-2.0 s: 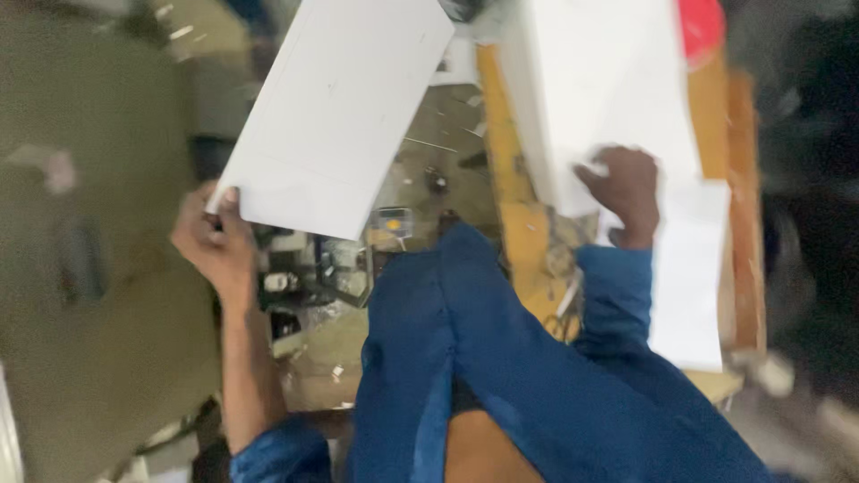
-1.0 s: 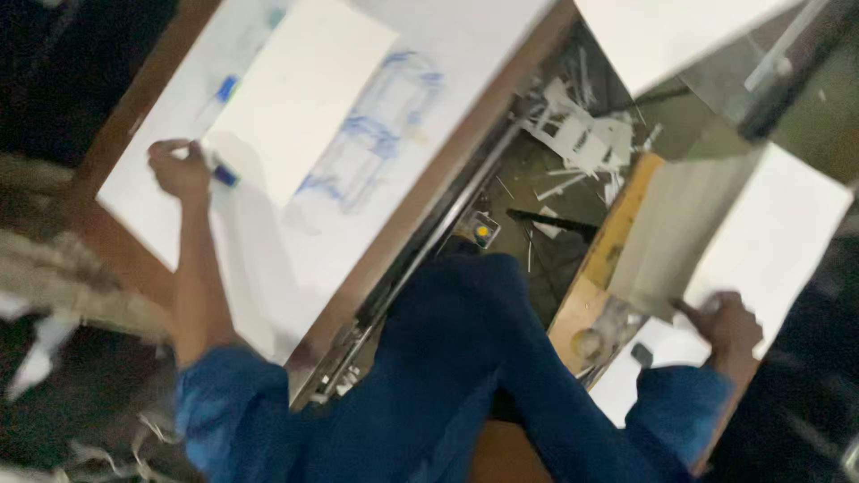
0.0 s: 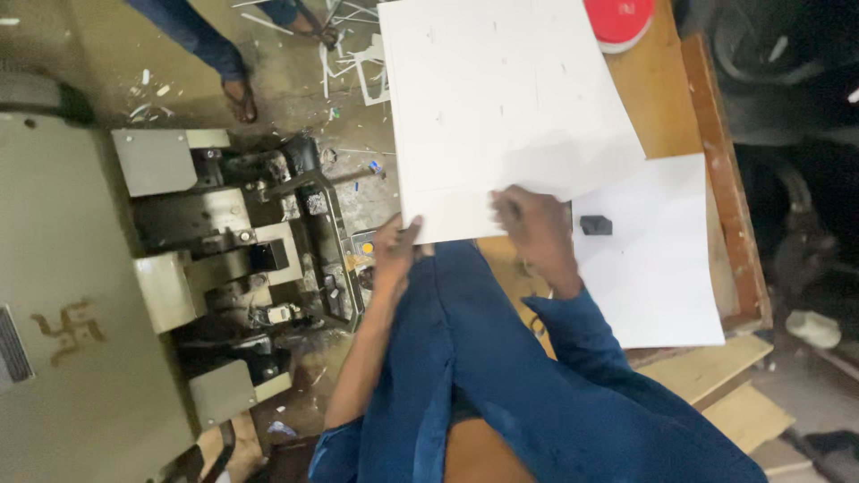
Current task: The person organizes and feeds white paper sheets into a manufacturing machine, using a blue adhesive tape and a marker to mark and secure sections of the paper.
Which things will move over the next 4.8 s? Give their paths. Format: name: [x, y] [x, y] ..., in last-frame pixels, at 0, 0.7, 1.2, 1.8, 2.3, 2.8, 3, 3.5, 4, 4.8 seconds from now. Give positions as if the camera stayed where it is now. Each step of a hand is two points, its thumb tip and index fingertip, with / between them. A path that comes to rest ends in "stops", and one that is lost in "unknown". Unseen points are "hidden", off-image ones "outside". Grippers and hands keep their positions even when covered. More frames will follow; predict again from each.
white paper sheet: [470, 114] outside [54, 334] outside stops
white paper sheet: hidden [505, 86] [497, 118] [514, 91] [487, 105] [415, 125] [287, 155] outside [89, 316] hidden
white paper sheet: hidden hidden hidden hidden hidden [527, 84] [527, 84] [527, 84] [505, 113] [483, 119]
left hand: [419, 219]/[424, 216] outside [53, 384]/[53, 385] [66, 416]/[70, 422] [437, 203]/[441, 213] [349, 209]/[348, 204] [221, 252]/[220, 245] outside [73, 373]/[74, 381] [249, 271]/[254, 258]
right hand: [495, 199]/[496, 204] [504, 204]/[529, 201] [457, 217]/[480, 210] [428, 292]/[439, 285] [444, 235]/[432, 223] [446, 246]/[447, 250] [439, 267]/[433, 262] [461, 228]/[476, 205] [463, 243]/[467, 233] [434, 282]/[431, 274]

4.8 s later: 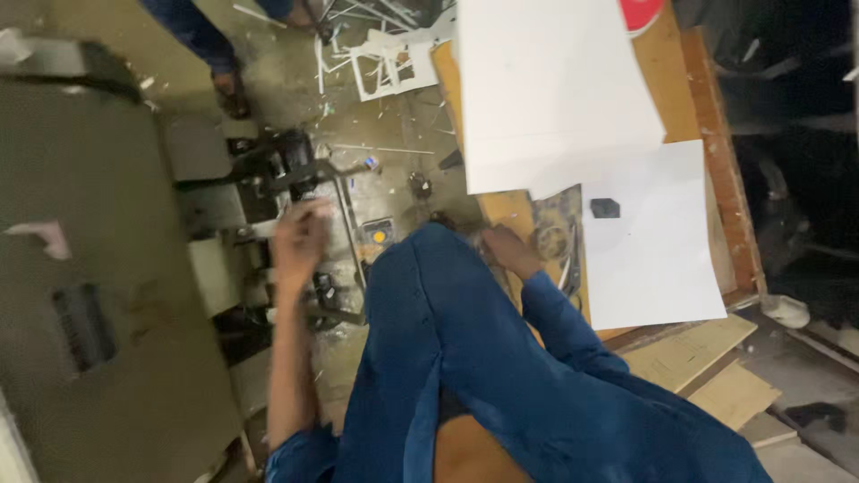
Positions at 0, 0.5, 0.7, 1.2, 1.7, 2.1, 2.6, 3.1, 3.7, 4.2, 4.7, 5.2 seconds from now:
white paper sheet: [544, 87] [512, 81] [448, 96] [139, 163] [147, 266] [91, 286] hidden hidden hidden outside outside hidden
white paper sheet: hidden hidden [564, 79] [564, 79] [564, 79] [564, 79] [572, 77] [515, 109] [303, 115] [108, 252] [122, 262] outside
left hand: [321, 215]/[326, 202] [461, 165]/[464, 181] [400, 163]/[395, 161] [48, 312]/[20, 301] [93, 358]/[93, 359] [48, 382]/[39, 389] [291, 250]/[296, 245] [453, 195]/[471, 202] [211, 232]/[202, 223] [12, 377]/[6, 372] [77, 353]/[65, 372] outside
right hand: [480, 251]/[476, 243] [484, 213]/[483, 219] [477, 215]/[475, 216] [430, 219]/[427, 225] [397, 239]/[418, 249] [481, 212]/[481, 195] [537, 190]/[548, 185] [479, 247]/[477, 246] [454, 254]/[464, 250] [417, 256]/[429, 257] [409, 239]/[419, 252] [422, 221]/[431, 234]

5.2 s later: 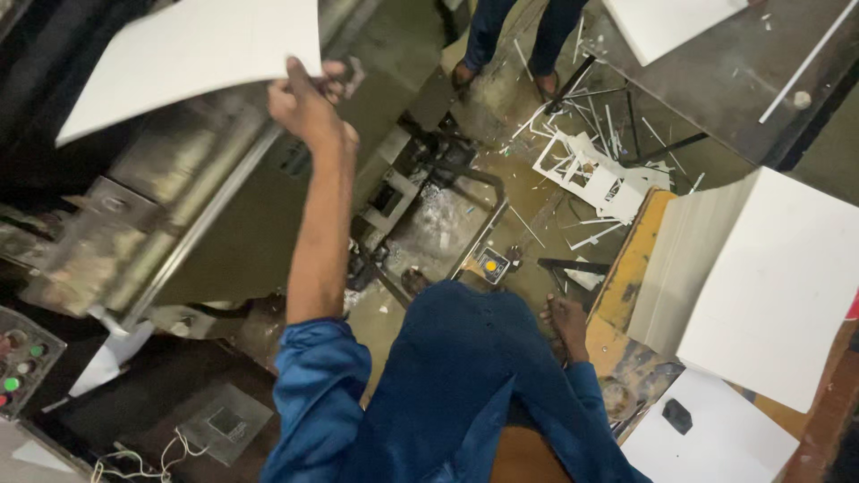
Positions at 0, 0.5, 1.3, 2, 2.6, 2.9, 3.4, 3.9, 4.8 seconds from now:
white paper sheet: [201, 54] [440, 193] [267, 73] [310, 136] [280, 165] [291, 160] [267, 149] stops
left hand: [290, 58]/[307, 70] [406, 228]/[399, 216] [115, 75]/[111, 81] [250, 166]/[236, 173] [221, 204]/[220, 209] [208, 194]/[202, 199] [197, 198]/[201, 211] [192, 199]/[194, 214] [184, 194]/[184, 204]
right hand: [548, 291]/[543, 305] [568, 307]/[564, 320] [493, 294]/[491, 310] [486, 306]/[494, 323] [468, 300]/[471, 304] [470, 303]/[475, 307] [463, 306]/[470, 310] [459, 302]/[467, 307] [455, 297]/[464, 300]

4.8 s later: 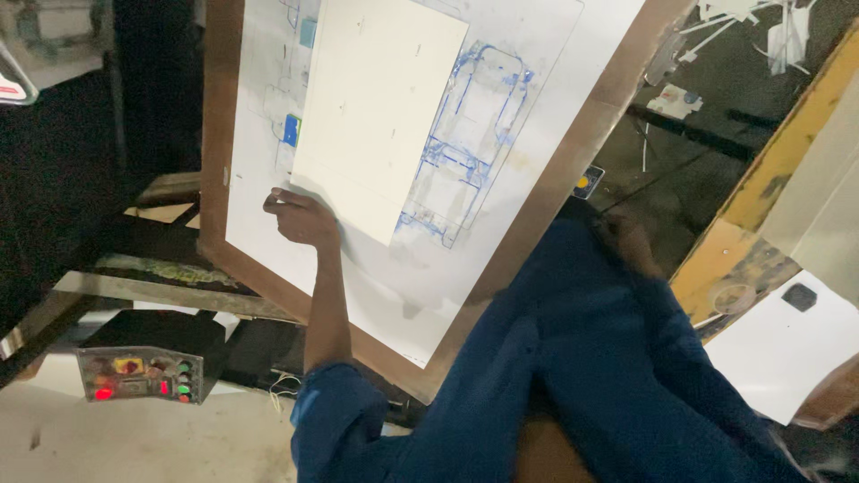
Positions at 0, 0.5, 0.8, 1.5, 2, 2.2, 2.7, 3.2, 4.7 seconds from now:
left hand: [278, 190]/[278, 197] [273, 192]/[282, 201] [391, 190]/[346, 200] [413, 187]/[378, 192] [398, 192]/[373, 198] [386, 204]/[373, 213] [408, 250]/[400, 259] [413, 250]/[404, 259] [857, 222]/outside
right hand: [594, 221]/[600, 221] [582, 213]/[584, 216] [593, 199]/[594, 201] [559, 153]/[560, 142] [551, 157]/[553, 145] [557, 159]/[558, 145] [555, 151]/[556, 142] [590, 205]/[577, 174] outside

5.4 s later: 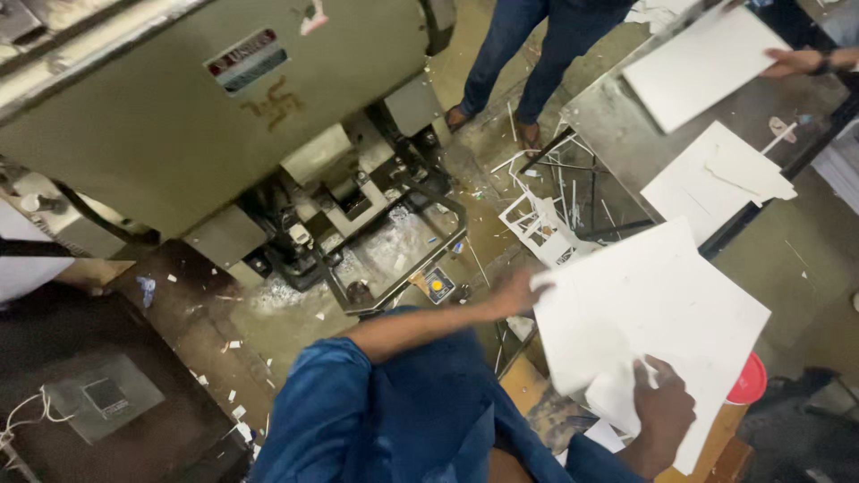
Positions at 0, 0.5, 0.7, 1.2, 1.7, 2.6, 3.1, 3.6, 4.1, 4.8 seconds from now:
white paper sheet: [617, 302] [396, 82] [352, 114] [641, 100] stops
white paper sheet: [705, 352] [658, 337] [643, 337] [657, 347] [693, 336] [586, 280] [370, 72] [326, 140] [638, 95] [638, 95]
white paper sheet: hidden hidden hidden hidden hidden [682, 339] [658, 329] [629, 336] [680, 345] [703, 334]
left hand: [557, 286]/[554, 268] [222, 67]/[225, 67] [226, 108]/[226, 111] [215, 119]/[200, 118] [450, 233]/[456, 228] [521, 254]/[518, 242] [245, 59]/[242, 54] [253, 148]/[244, 153] [320, 136]/[320, 127] [610, 356]/[602, 369]
right hand: [636, 362]/[647, 358] [604, 351]/[615, 364] [592, 351]/[609, 364] [580, 368]/[618, 380] [626, 374]/[633, 370] [637, 362]/[650, 361] [618, 356]/[632, 367] [595, 363]/[609, 374] [613, 380]/[640, 390] [642, 360]/[647, 360]

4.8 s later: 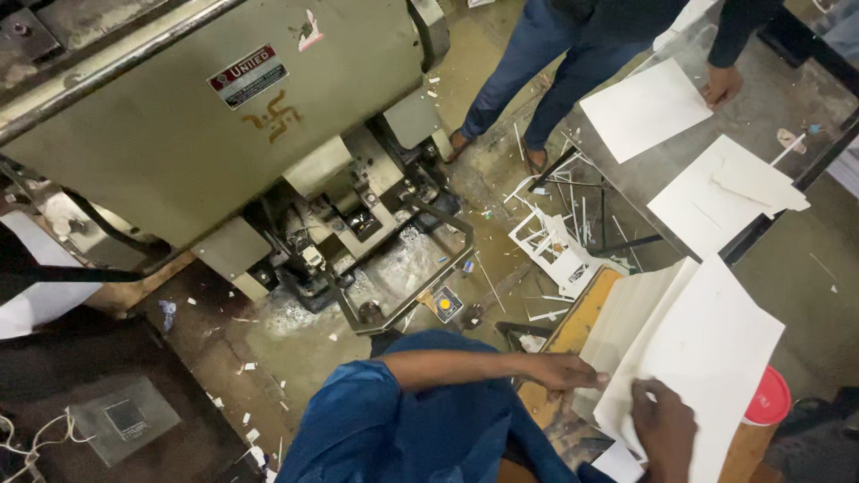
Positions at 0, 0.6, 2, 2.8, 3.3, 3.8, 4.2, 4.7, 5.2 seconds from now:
white paper sheet: [698, 360] [557, 245] [625, 120] stops
white paper sheet: hidden [684, 360] [678, 360] [664, 351] [480, 190] [334, 142] [330, 148] hidden hidden
white paper sheet: hidden hidden hidden hidden [673, 353] [635, 346] [637, 359] [683, 359] [694, 363]
left hand: [599, 381]/[592, 394] [461, 218]/[461, 209] [343, 191]/[348, 184] [581, 356]/[583, 364] [382, 177]/[393, 160] [244, 145]/[243, 145] [233, 157]/[220, 155] [392, 208]/[396, 206] [582, 383]/[585, 384]
right hand: [634, 386]/[640, 386] [630, 387]/[646, 396] [588, 394]/[629, 398] [612, 370]/[609, 365] [620, 383]/[630, 397] [584, 370]/[588, 359] [584, 365]/[600, 386] [611, 396]/[643, 397] [636, 394]/[643, 394]

